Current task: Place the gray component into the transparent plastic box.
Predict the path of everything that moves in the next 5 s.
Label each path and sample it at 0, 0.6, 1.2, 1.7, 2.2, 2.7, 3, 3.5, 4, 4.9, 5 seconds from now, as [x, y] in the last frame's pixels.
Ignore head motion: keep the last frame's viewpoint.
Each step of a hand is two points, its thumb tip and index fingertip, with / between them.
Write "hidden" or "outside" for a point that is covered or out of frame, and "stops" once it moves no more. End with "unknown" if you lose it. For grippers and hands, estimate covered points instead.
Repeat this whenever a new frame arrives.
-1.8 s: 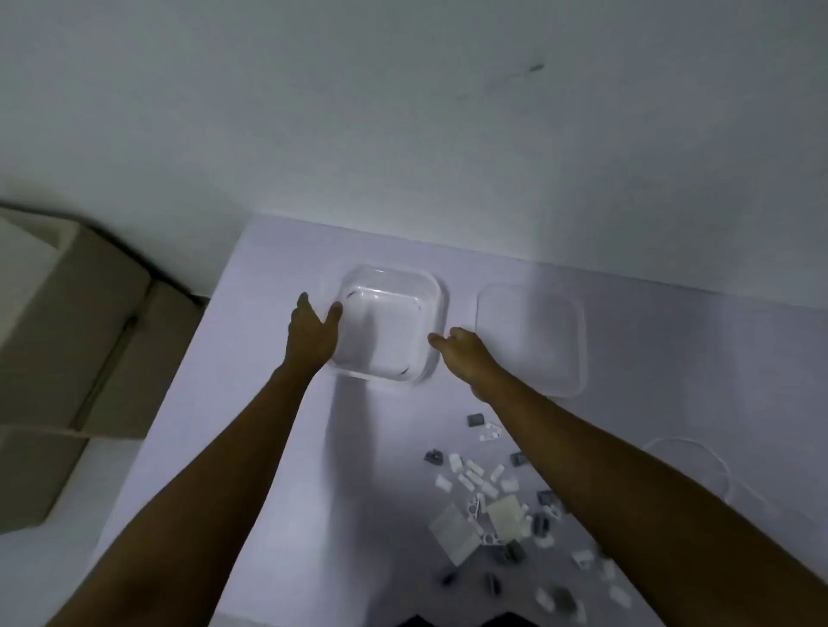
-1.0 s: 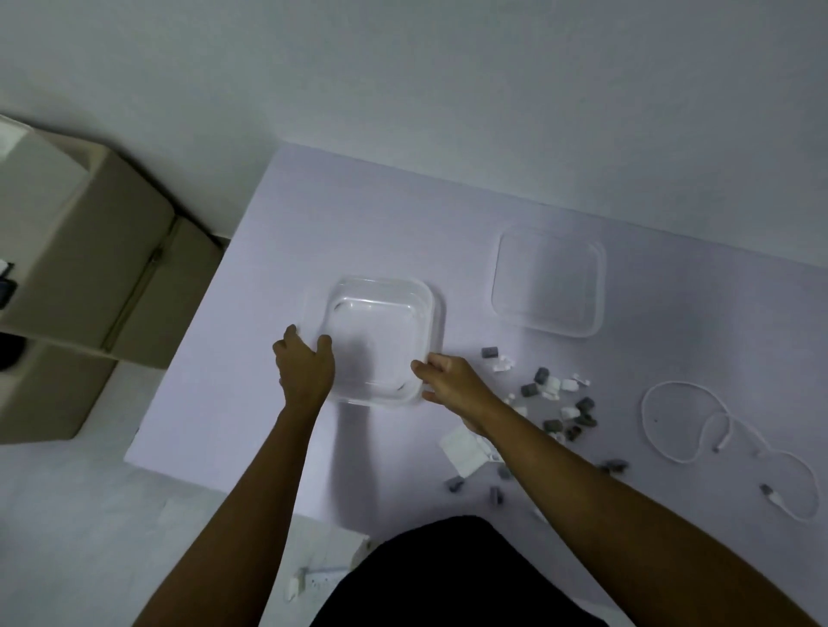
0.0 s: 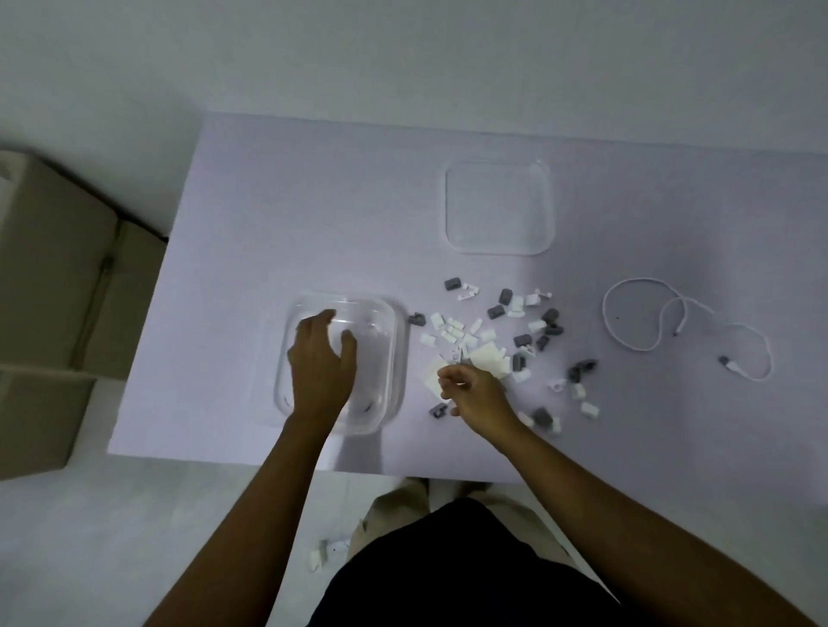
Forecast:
bunch of gray clips: hidden hidden hidden hidden hidden [457, 412] [470, 415] [491, 420] [528, 364] hidden hidden
bunch of gray clips: hidden [500, 387] [490, 391] [497, 389] [539, 394] [585, 399] [568, 414] [567, 419] [625, 394] [609, 370] [601, 369]
left hand: [345, 331]/[330, 313] [435, 340]/[430, 313] [455, 359]/[466, 347] [462, 396]/[438, 393] [456, 399]/[440, 409] [461, 401]/[460, 410] [504, 397]/[475, 416] [507, 405]/[501, 415] [531, 350]/[548, 370] [542, 329]/[519, 330] [542, 336]/[519, 328]
right hand: [444, 380]/[440, 374] [506, 396]/[503, 379] [490, 396]/[492, 385] [504, 393]/[496, 384] [538, 365]/[541, 351] [581, 372]/[577, 389] [551, 408]/[551, 405] [568, 396]/[560, 400] [633, 355]/[619, 383] [599, 361]/[594, 351] [594, 364]/[590, 353]

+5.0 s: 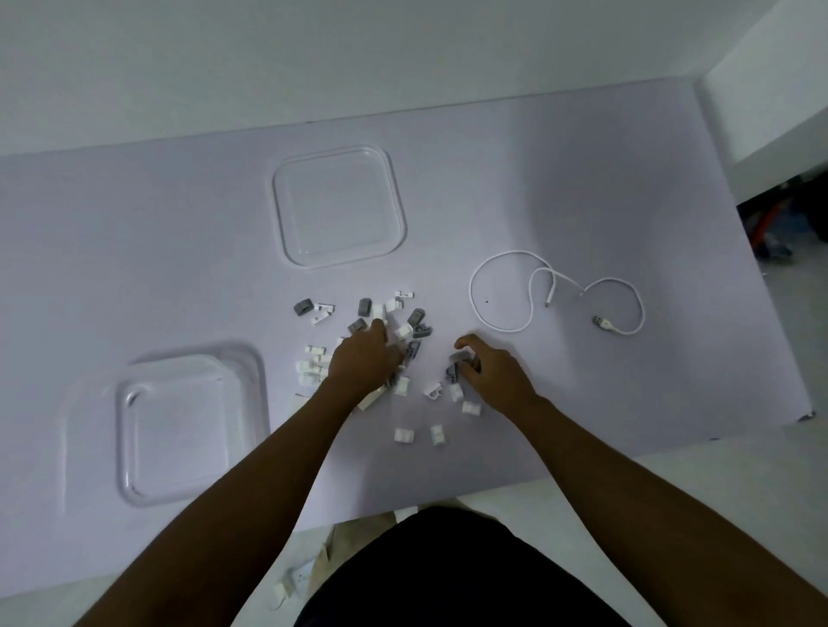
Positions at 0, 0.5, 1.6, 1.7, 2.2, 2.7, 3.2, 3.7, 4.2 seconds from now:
bunch of gray clips: hidden hidden hidden hidden [342, 351] [280, 358] [276, 371] hidden hidden
bunch of gray clips: [472, 363] [493, 366] [460, 373] [462, 370] [461, 349] [443, 357] [440, 369] [439, 339] [433, 334]
left hand: [402, 346]/[380, 341] [400, 331]/[388, 351] [419, 337]/[408, 348] [423, 339]/[412, 354] [372, 334]/[388, 345] [335, 302]/[341, 343] [328, 332]/[319, 350] [359, 321]/[346, 322] [361, 324]/[351, 313]
right hand: [464, 361]/[459, 349] [479, 339]/[479, 348] [442, 376]/[458, 377] [445, 366]/[460, 378] [461, 334]/[449, 339] [435, 325]/[432, 340] [428, 343]/[431, 350] [417, 340]/[424, 332] [413, 337]/[425, 336]

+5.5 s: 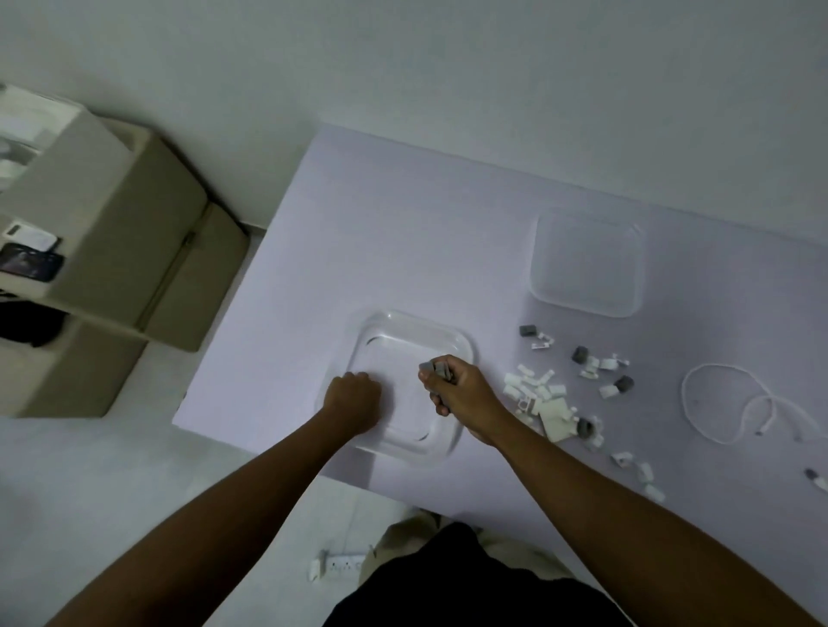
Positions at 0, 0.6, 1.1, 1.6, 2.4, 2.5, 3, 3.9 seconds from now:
bunch of gray clips: [440, 372] [424, 375] [375, 401] [384, 416] [385, 405] stops
left hand: [369, 401]/[365, 394] [350, 356]/[341, 353] [353, 365]/[365, 362] [354, 364]/[364, 361] [354, 365]/[365, 362] [354, 365]/[364, 362] [355, 365]/[367, 365] [590, 445]/[586, 425]
right hand: [422, 373]/[425, 377] [404, 376]/[413, 383] [369, 411]/[375, 406] [396, 422]/[380, 389] [417, 429]/[406, 394] [421, 430]/[412, 394] [394, 435]/[388, 398] [664, 441]/[657, 432]

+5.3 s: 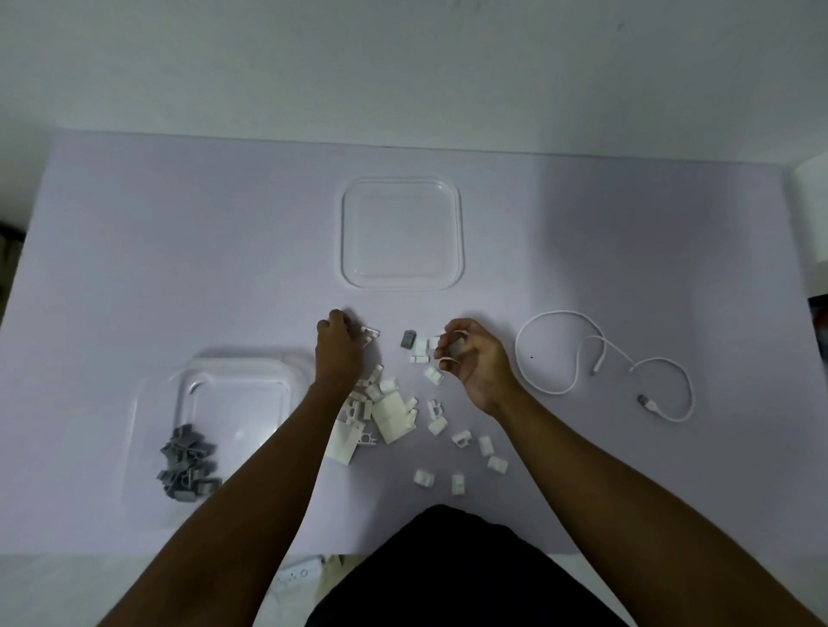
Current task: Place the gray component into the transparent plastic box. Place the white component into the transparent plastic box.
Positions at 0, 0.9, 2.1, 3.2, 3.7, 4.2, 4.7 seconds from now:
few gray clips: hidden [344, 351] hidden [182, 437] stops
few gray clips: [459, 346] [411, 348] [256, 447] [206, 470] [204, 480] stops
left hand: [357, 330]/[347, 326] [330, 350]/[344, 354] [181, 482]/[181, 457] [132, 422]/[154, 437] [132, 422]/[155, 434] [136, 422]/[154, 427] [259, 400]/[263, 384]
right hand: [458, 350]/[447, 333] [393, 352]/[405, 351] [232, 437]/[228, 443] [198, 469]/[195, 457] [217, 477]/[208, 472] [212, 488]/[196, 486] [335, 437]/[331, 433]

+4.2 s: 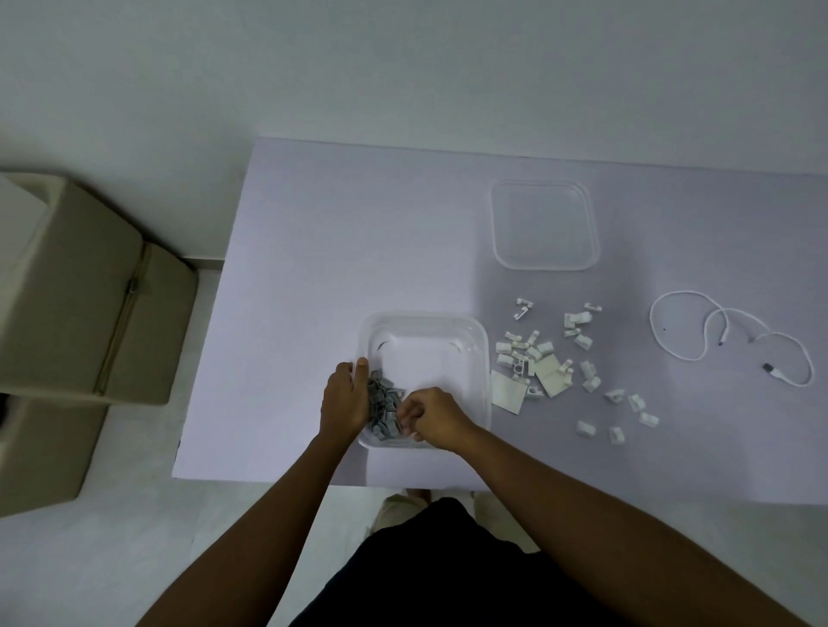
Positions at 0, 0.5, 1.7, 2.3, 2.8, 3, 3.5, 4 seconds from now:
bunch of white clips: hidden hidden [597, 362] [653, 374] [625, 355] [616, 348] [602, 345] [644, 348]
left hand: [362, 360]/[360, 372] [495, 332]/[493, 321] [542, 368]/[550, 364] [546, 341]/[531, 363] [535, 338]/[528, 353] [554, 349]/[533, 338] [548, 331]/[550, 347] [563, 351]/[569, 344]
right hand: [418, 423]/[403, 420] [541, 371]/[540, 367] [598, 368]/[597, 356] [646, 351]/[644, 352] [611, 346]/[607, 351] [591, 352]/[596, 340] [587, 344]/[590, 345] [648, 324]/[637, 336]

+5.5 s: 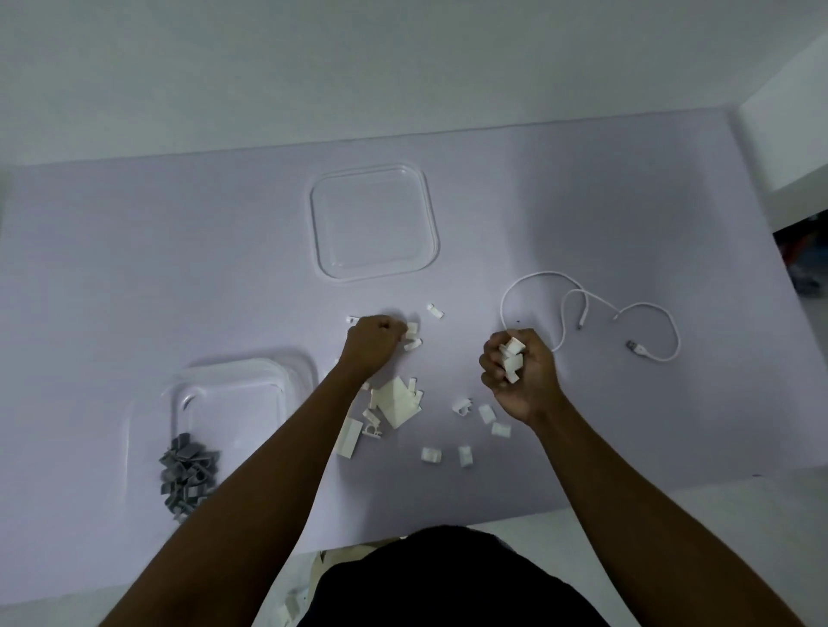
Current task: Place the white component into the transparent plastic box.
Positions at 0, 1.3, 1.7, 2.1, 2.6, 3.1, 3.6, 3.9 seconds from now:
bunch of white clips: [512, 359] [429, 390] [425, 396] [378, 417] [237, 459] [248, 486] [253, 497] [261, 487]
few white clips: hidden [322, 390] [264, 412] [208, 433] [142, 458] [83, 479] [117, 466] [173, 457]
left hand: [401, 323]/[398, 345] [323, 369]/[322, 399] [271, 406]/[263, 438] [236, 419]/[231, 449] [157, 449]/[142, 485] [112, 461]/[113, 494] [145, 448]/[135, 486] [189, 444]/[188, 476]
right hand: [503, 334]/[495, 345] [425, 393]/[425, 396] [416, 404]/[423, 406] [369, 403]/[364, 401] [208, 443]/[215, 456] [249, 498]/[255, 491] [265, 475]/[245, 476] [272, 420]/[256, 422]

